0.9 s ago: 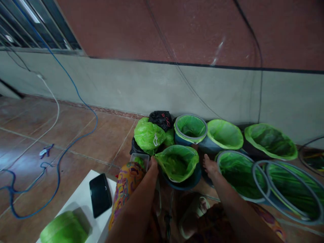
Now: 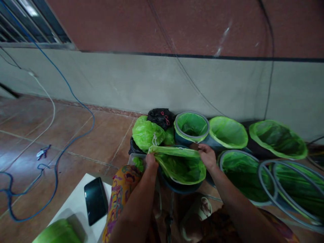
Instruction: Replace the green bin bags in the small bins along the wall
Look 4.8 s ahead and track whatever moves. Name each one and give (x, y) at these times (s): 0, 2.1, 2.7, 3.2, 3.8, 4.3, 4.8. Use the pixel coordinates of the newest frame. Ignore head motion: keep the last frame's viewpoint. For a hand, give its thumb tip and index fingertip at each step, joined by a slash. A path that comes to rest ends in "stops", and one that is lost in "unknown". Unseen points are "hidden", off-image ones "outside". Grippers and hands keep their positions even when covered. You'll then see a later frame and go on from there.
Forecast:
green drawstring bin bag: (179, 165) (176, 170) (183, 173) (186, 174) (193, 173) (184, 167) (186, 170)
right hand: (197, 150)/(196, 146) (180, 180)/(174, 168) (189, 149)/(185, 143) (188, 143)/(184, 138) (198, 136)/(194, 133) (203, 156)/(205, 156) (192, 154)/(193, 159)

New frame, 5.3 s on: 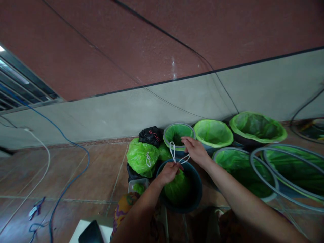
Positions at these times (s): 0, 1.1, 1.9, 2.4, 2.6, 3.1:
left hand: (180, 163)/(183, 171) (177, 170)/(180, 164) (174, 165)/(177, 164) (171, 166)/(172, 171) (169, 167)/(170, 172) (177, 162)/(176, 164)
right hand: (182, 144)/(178, 142) (181, 165)/(176, 165) (178, 167)/(172, 167) (187, 161)/(185, 163) (189, 163)/(186, 164) (181, 161)/(177, 165)

